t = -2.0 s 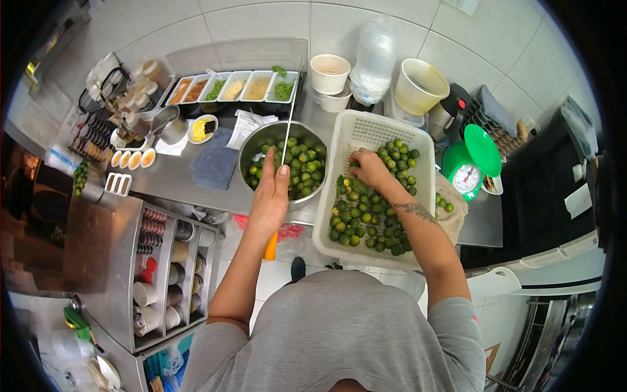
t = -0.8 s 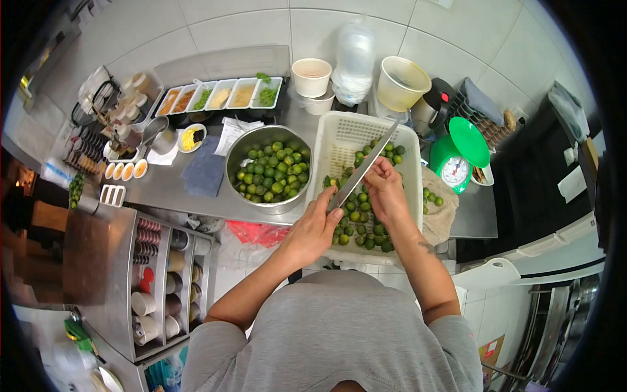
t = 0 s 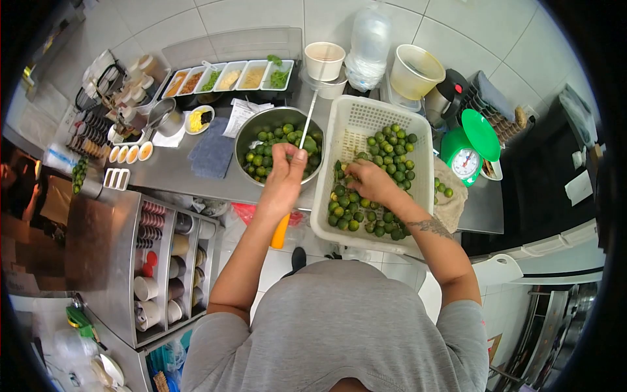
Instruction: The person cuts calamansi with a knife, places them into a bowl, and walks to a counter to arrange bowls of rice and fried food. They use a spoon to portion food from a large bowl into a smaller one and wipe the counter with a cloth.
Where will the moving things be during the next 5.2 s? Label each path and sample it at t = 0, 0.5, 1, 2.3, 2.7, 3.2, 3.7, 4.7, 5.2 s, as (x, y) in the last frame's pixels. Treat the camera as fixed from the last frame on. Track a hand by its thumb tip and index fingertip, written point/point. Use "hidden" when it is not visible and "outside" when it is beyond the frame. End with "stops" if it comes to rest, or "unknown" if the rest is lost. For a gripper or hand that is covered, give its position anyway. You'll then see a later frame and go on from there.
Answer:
knife with orange handle: (300, 149) (324, 159) (348, 165) (372, 184) (327, 240) hidden hidden hidden hidden
green calamansi: (348, 177) (365, 161) (364, 167) (379, 148) hidden hidden hidden hidden hidden
blue cloth: (211, 152) (211, 152) (211, 152) (211, 152) (211, 152) (206, 152) (187, 176) hidden hidden
empty white square dish: (112, 369) (112, 369) (112, 369) (112, 369) (112, 369) (112, 369) (112, 369) (125, 387) outside
left hand: (300, 151)/(294, 152) (319, 166)/(320, 155) (346, 175)/(348, 164) (364, 205)/(355, 180) (265, 234)/(264, 230) (193, 325)/(194, 326) (140, 357)/(143, 357) (141, 391)/(138, 389) outside
right hand: (351, 186)/(349, 173) (371, 164)/(362, 150) (369, 170)/(363, 156) (377, 154)/(382, 142) (255, 155)/(242, 126) (219, 152)/(220, 147) (153, 196)/(142, 186) (104, 362)/(102, 356) (108, 362)/(107, 356)

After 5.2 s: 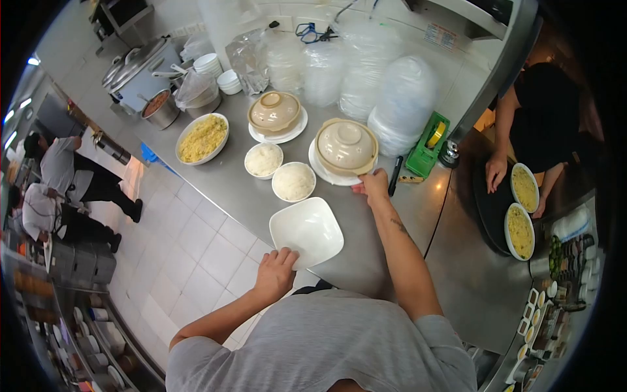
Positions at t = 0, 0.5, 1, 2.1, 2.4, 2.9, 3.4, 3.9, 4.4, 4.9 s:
empty white square dish: (307, 232) (306, 233) (313, 231) (253, 230) (256, 223) (256, 221) (279, 219) (333, 191) (350, 182) (353, 178)
lidded clay pot on white plate: (345, 149) (383, 213) (452, 243) (496, 182) stops
lidded clay pot on white plate: (276, 115) (276, 115) (276, 115) (275, 115) (295, 122) (348, 168) (400, 229) (444, 245) (453, 244) (453, 244)
small bowl of white rice: (293, 181) (293, 181) (293, 181) (293, 181) (293, 181) (293, 181) (293, 181) (333, 144) (336, 129) (336, 129)
small bowl of white rice: (264, 160) (264, 160) (264, 160) (264, 160) (264, 160) (264, 160) (264, 160) (264, 160) (266, 151) (294, 125)
left hand: (291, 270)/(297, 257) (290, 271)/(294, 262) (295, 267)/(301, 265) (253, 270)/(254, 266) (256, 262)/(256, 258) (257, 258)/(256, 257) (279, 256)/(279, 256) (334, 228)/(335, 222) (265, 160)/(257, 163) (301, 151)/(306, 158)
right hand: (359, 173)/(367, 172) (402, 238)/(406, 235) (459, 271)/(461, 267) (296, 128)/(299, 129) (316, 139)/(320, 140) (366, 195)/(370, 193) (413, 261)/(417, 256) (449, 276)/(452, 273) (436, 269)/(447, 260) (353, 213)/(360, 210)

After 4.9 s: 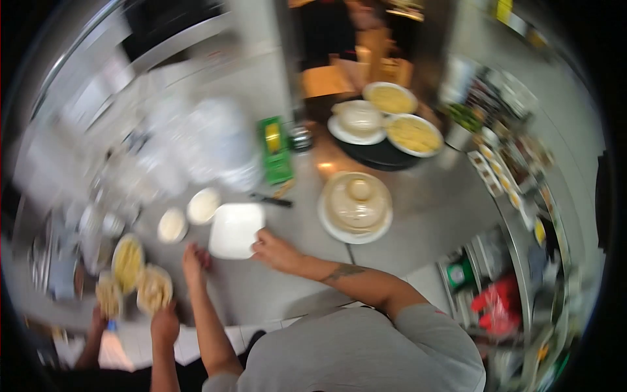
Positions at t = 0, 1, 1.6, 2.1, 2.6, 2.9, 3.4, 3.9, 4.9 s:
empty white square dish: (237, 230) (236, 214) (236, 214) (236, 214) (236, 214) (236, 214) (236, 214) (236, 214) (220, 213)
small bowl of white rice: (172, 225) (172, 225) (172, 225) (172, 225) (172, 225) (168, 216) (171, 209) stops
square dish of fried food: (109, 295) (109, 295) (109, 295) (109, 295) (109, 295) (114, 294) (123, 293) (163, 273) (163, 273)
square dish of fried food: (154, 289) (154, 289) (154, 289) (154, 289) (154, 289) (154, 289) (154, 291) (201, 273) (200, 274)
left hand: (187, 244)/(197, 244) (275, 285)/(271, 301) (279, 291)/(274, 292) (260, 316)/(259, 315) (113, 318)/(115, 316) (111, 303)/(114, 297) (115, 304)/(118, 296) (129, 288)/(135, 282) (78, 240)/(79, 238)
right hand: (255, 257)/(258, 251) (366, 269)/(373, 253) (370, 265)/(379, 249) (375, 260)/(382, 248) (197, 266)/(200, 250) (169, 236)/(179, 221) (162, 276)/(160, 272) (213, 252)/(213, 243) (169, 241)/(168, 235)

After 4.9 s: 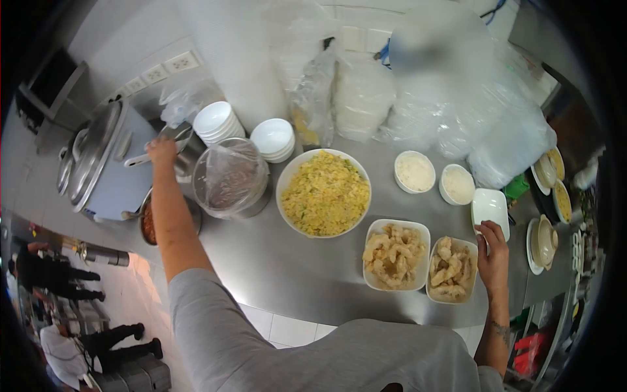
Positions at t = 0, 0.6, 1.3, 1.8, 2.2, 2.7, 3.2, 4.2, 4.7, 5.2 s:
empty white square dish: (490, 213) (490, 216) (490, 216) (490, 216) (490, 216) (490, 216) (490, 216) (490, 216) (498, 224) (507, 231)
large bowl of fried rice: (323, 193) (323, 193) (350, 188) (362, 186) (359, 182) stops
white rice paddle: (142, 159) (165, 137) (348, 186) (379, 171) (375, 208) (222, 137) hidden hidden hidden hidden
left hand: (171, 146)/(171, 144) (159, 155)/(152, 147) (322, 204)/(331, 181) (345, 179)/(356, 160) (339, 213)/(358, 192) (225, 174)/(218, 156) (188, 131)/(185, 119) (470, 325)/(465, 317) (504, 251)/(513, 232) (529, 295)/(529, 294)
right hand: (483, 238)/(481, 228) (388, 189)/(380, 181) (389, 175)/(388, 167) (402, 174)/(399, 159) (490, 273)/(490, 261) (483, 279)/(482, 266) (530, 276)/(528, 272) (541, 232)/(541, 227) (515, 240)/(509, 229) (551, 280)/(554, 271)

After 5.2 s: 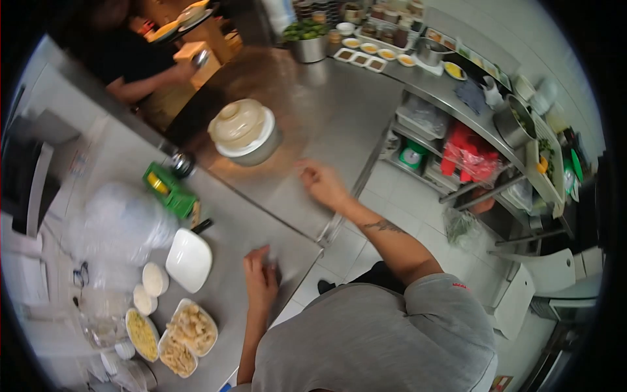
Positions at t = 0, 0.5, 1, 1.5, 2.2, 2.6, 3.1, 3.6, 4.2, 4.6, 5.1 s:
blue cloth: (470, 96) (466, 89) (401, 109) (251, 245) (444, 97) hidden hidden hidden hidden hidden (486, 107)
empty white square dish: (189, 260) (189, 260) (188, 260) (226, 240) (195, 258) (182, 257) stops
pen: hidden hidden hidden hidden hidden hidden hidden hidden outside (190, 358) hidden
left hand: (268, 260)/(270, 256) (379, 203)/(379, 191) (194, 280)/(205, 276) (226, 270)/(222, 267) (205, 277)/(209, 272) (270, 299)/(289, 302) (244, 386)/(248, 373) outside/(219, 384) outside (203, 365)/(199, 363) (218, 338)/(208, 331)
right hand: (306, 177)/(297, 166) (464, 95)/(470, 84) (403, 105)/(396, 106) (261, 263)/(253, 254) (444, 88)/(445, 85) (455, 88)/(463, 75) (331, 177)/(331, 150) (296, 208)/(295, 180) (298, 207)/(298, 180) (300, 205)/(303, 177) (301, 206)/(307, 179)

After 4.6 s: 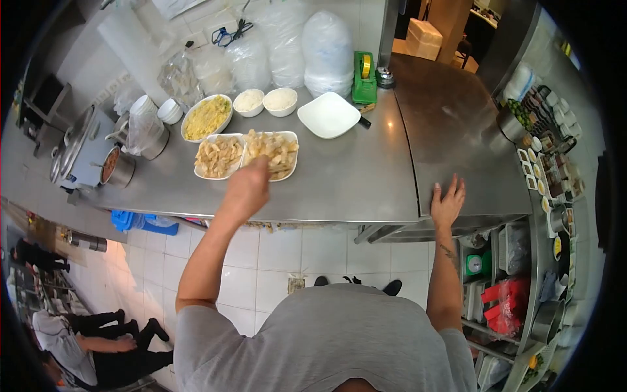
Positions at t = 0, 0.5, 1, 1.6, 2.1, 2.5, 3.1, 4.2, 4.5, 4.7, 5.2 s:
knife with orange handle: (533, 365) (533, 365) (533, 365) (533, 365) (533, 365) (533, 365) (533, 365) (554, 352) (552, 359) (551, 363) (545, 369)
pen: (263, 160) hidden hidden hidden hidden (556, 279) hidden hidden hidden hidden hidden
left hand: (262, 177)/(262, 171) (289, 181)/(290, 168) (356, 163)/(354, 158) (544, 286)/(542, 283) (557, 286)/(558, 283) (553, 282)/(557, 281) (567, 281)/(568, 278) (554, 357)/(551, 357) unknown
right hand: (437, 185)/(456, 175) (438, 186)/(457, 179) (452, 200)/(466, 188) (507, 304)/(512, 299) (502, 338)/(504, 336) (497, 347)/(498, 345) outside (542, 368)/(542, 364) stops

